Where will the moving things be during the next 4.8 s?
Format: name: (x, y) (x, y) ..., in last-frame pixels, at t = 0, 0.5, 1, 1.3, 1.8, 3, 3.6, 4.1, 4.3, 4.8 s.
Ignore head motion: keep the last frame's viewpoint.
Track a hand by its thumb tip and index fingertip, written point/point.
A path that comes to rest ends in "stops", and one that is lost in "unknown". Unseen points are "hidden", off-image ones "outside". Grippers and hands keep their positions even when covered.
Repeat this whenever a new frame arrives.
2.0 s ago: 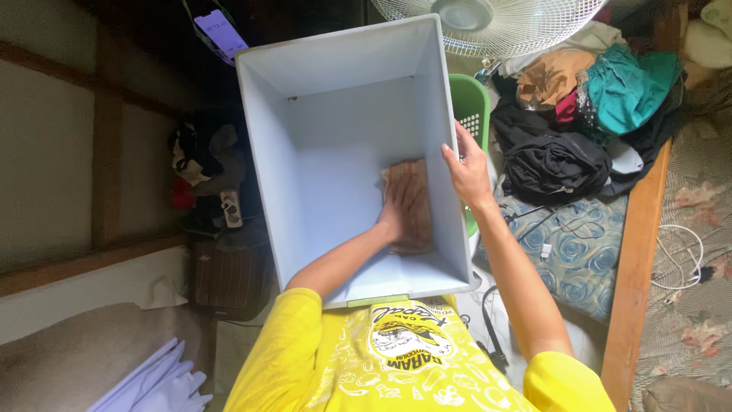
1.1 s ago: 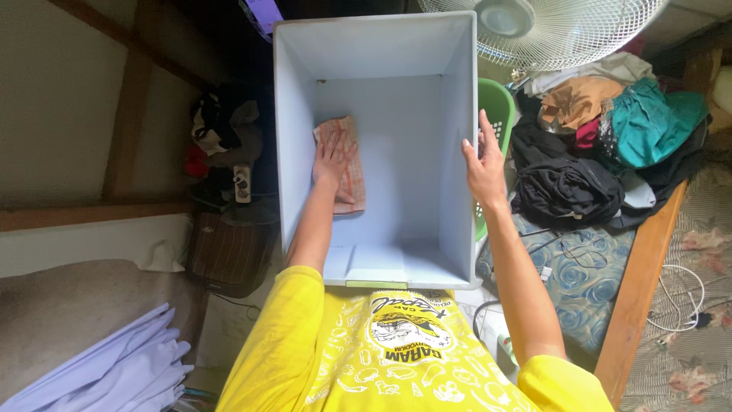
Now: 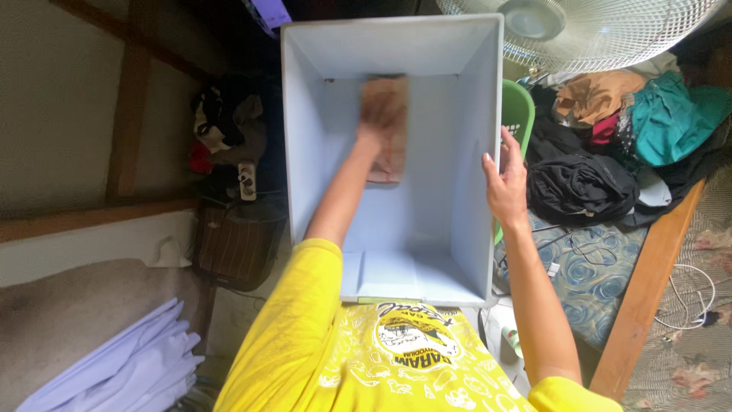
beige cloth with orange stripes: (383, 128) (352, 183) (359, 204) (400, 197) (402, 131) (406, 201) (405, 132) (353, 177) (352, 201) (382, 202)
left hand: (385, 168)/(401, 107) (357, 226)/(369, 164) (363, 245)/(374, 184) (407, 233)/(410, 174) (406, 174)/(419, 106) (411, 217)/(415, 179) (418, 166)/(416, 104) (376, 212)/(355, 152) (371, 225)/(363, 183) (381, 211)/(405, 187)
right hand: (485, 156)/(500, 126) (483, 156)/(496, 127) (483, 157)/(495, 130) (483, 156)/(496, 129) (487, 157)/(497, 131) (483, 159)/(490, 138) (488, 160)/(489, 146) (481, 159)/(483, 151) (478, 158)/(479, 158) (478, 159)/(482, 162)

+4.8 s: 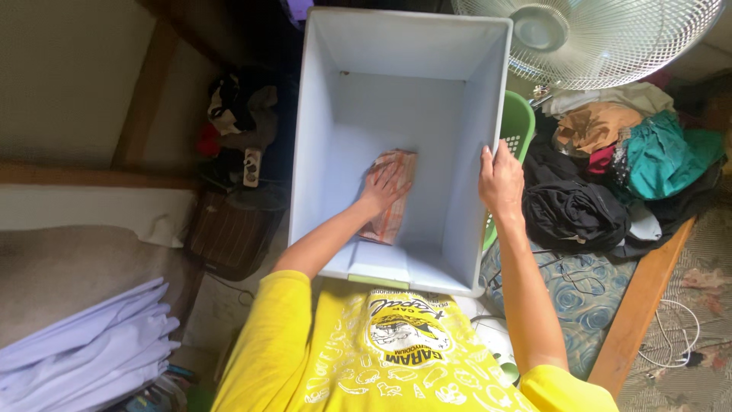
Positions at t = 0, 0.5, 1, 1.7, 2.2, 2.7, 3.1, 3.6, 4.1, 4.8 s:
beige cloth with orange stripes: (387, 196) (390, 136) (380, 159) (385, 185) (391, 128) (388, 173) (390, 217) (392, 149) (396, 116) (383, 208)
left hand: (385, 205)/(411, 183) (397, 176)/(404, 113) (411, 182)/(383, 138) (407, 199)/(398, 179) (422, 132)/(385, 123) (412, 184)/(388, 165) (423, 246)/(407, 225) (419, 166)/(394, 134) (418, 137)/(384, 97) (416, 235)/(400, 207)
right hand: (486, 147)/(489, 152) (489, 145)/(491, 151) (493, 144)/(493, 146) (489, 147)/(489, 150) (493, 149)/(492, 152) (490, 151)/(490, 158) (488, 151)/(487, 154) (492, 148)/(490, 154) (495, 148)/(506, 144) (482, 151)/(492, 157)

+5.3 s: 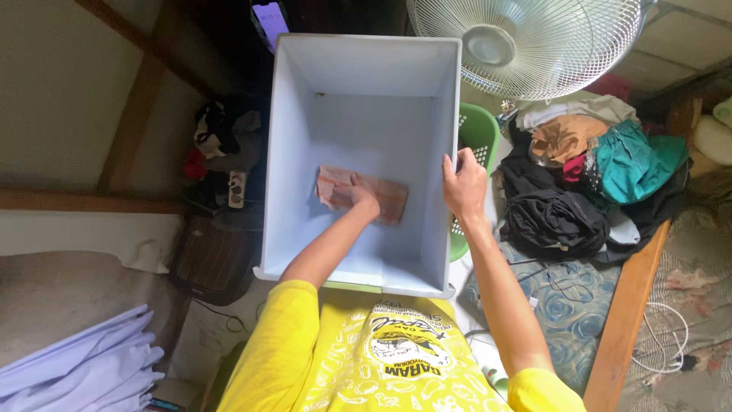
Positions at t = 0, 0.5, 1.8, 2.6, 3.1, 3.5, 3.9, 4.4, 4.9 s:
light blue plastic storage bin: (364, 166) (370, 162) (368, 169) (369, 154) (368, 155) (368, 158) (366, 156) (368, 144) (368, 138)
beige cloth with orange stripes: (361, 195) (364, 157) (373, 222) (373, 141) (373, 150) (376, 206) (374, 228) (388, 141) (393, 113)
left hand: (394, 222)/(378, 194) (387, 174)/(365, 148) (379, 226)/(372, 214) (393, 155)/(373, 136) (399, 166)/(370, 147) (396, 219)/(376, 199) (396, 229)/(384, 206) (392, 149)/(384, 127) (423, 132)/(395, 99)

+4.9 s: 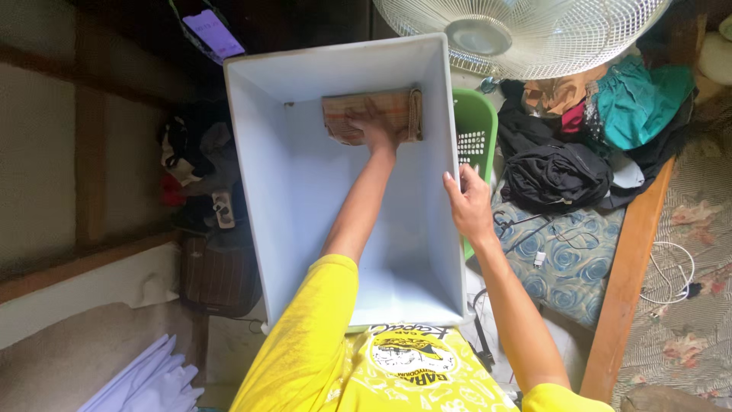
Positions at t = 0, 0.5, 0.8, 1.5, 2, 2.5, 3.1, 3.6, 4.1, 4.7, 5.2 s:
light blue plastic storage bin: (350, 183) (352, 200) (349, 208) (354, 205) (351, 201) (341, 209) (318, 191) (318, 191) (318, 191) (308, 168) (329, 176)
beige cloth with orange stripes: (372, 117) (375, 190) (373, 222) (374, 180) (369, 163) (365, 215) (370, 267) (278, 295) (281, 237) (253, 230) (257, 200)
left hand: (408, 133)/(371, 100) (379, 197)/(368, 169) (392, 249)/(371, 216) (383, 193)/(368, 171) (373, 169)/(357, 145) (374, 224)/(377, 210) (348, 285)/(348, 258) (195, 288)/(239, 235) (246, 237)/(225, 215) (262, 238)/(237, 199) (239, 187)/(235, 154)
right hand: (446, 175)/(453, 190) (445, 183)/(461, 177) (448, 189)/(461, 191) (433, 126)/(448, 127) (424, 128)/(440, 122) (414, 239)/(436, 200) (398, 273)/(389, 262) (326, 299)/(308, 287) (312, 224)/(330, 203) (313, 227)/(322, 201) (260, 222)/(262, 193)

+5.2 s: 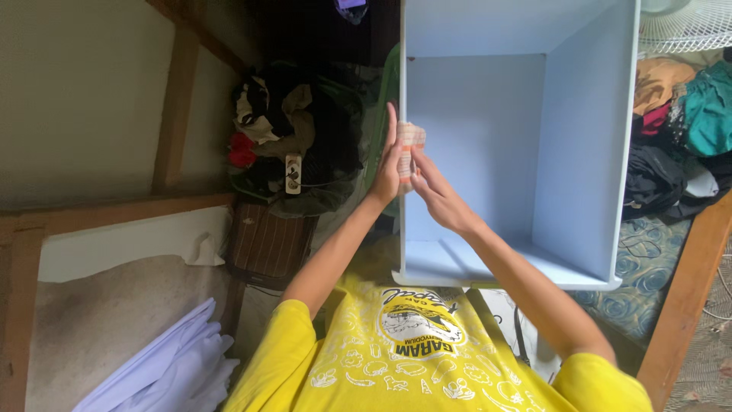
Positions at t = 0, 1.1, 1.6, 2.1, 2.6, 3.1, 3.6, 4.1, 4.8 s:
light blue plastic storage bin: (508, 137) (508, 170) (502, 184) (511, 194) (519, 165) (511, 151) (511, 132) (527, 132) (547, 154)
beige cloth with orange stripes: (408, 154) (414, 147) (407, 203) (422, 234) (521, 224) (575, 222) (557, 218) (558, 214) (495, 203)
left hand: (398, 138)/(390, 105) (404, 146)/(399, 116) (394, 200)/(396, 167) (400, 227)/(412, 189) (425, 190)/(401, 151) (409, 183)/(407, 151) (403, 168)/(397, 135) (411, 143)/(405, 134) (440, 152)/(433, 117)
right hand: (414, 176)/(412, 149) (410, 177)/(416, 139) (402, 235)/(408, 191) (448, 225)/(441, 214) (557, 206)/(553, 199) (603, 182)/(613, 183) (593, 178)/(599, 181) (578, 171)/(592, 168) (501, 181)/(496, 177)

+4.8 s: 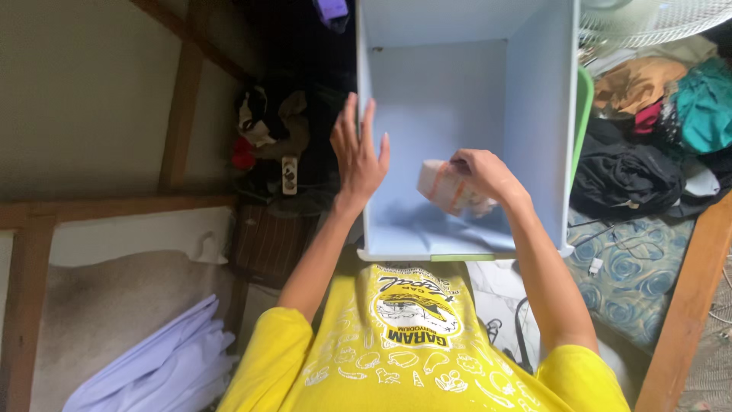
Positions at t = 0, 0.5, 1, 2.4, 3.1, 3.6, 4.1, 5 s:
beige cloth with orange stripes: (454, 188) (435, 180) (429, 167) (444, 177) (459, 143) (463, 153) (462, 157) (453, 167)
left hand: (388, 136)/(372, 101) (412, 163)/(414, 144) (410, 141)/(400, 147) (428, 175)/(427, 160) (403, 159)/(408, 151) (406, 157)/(402, 139) (403, 175)/(406, 165) (402, 177)/(382, 177)
right hand: (457, 166)/(453, 163) (452, 166)/(444, 152) (443, 189)/(435, 148) (460, 162)/(454, 162) (508, 135)/(507, 136) (531, 122)/(528, 127) (528, 129)/(531, 124) (510, 144)/(516, 140)

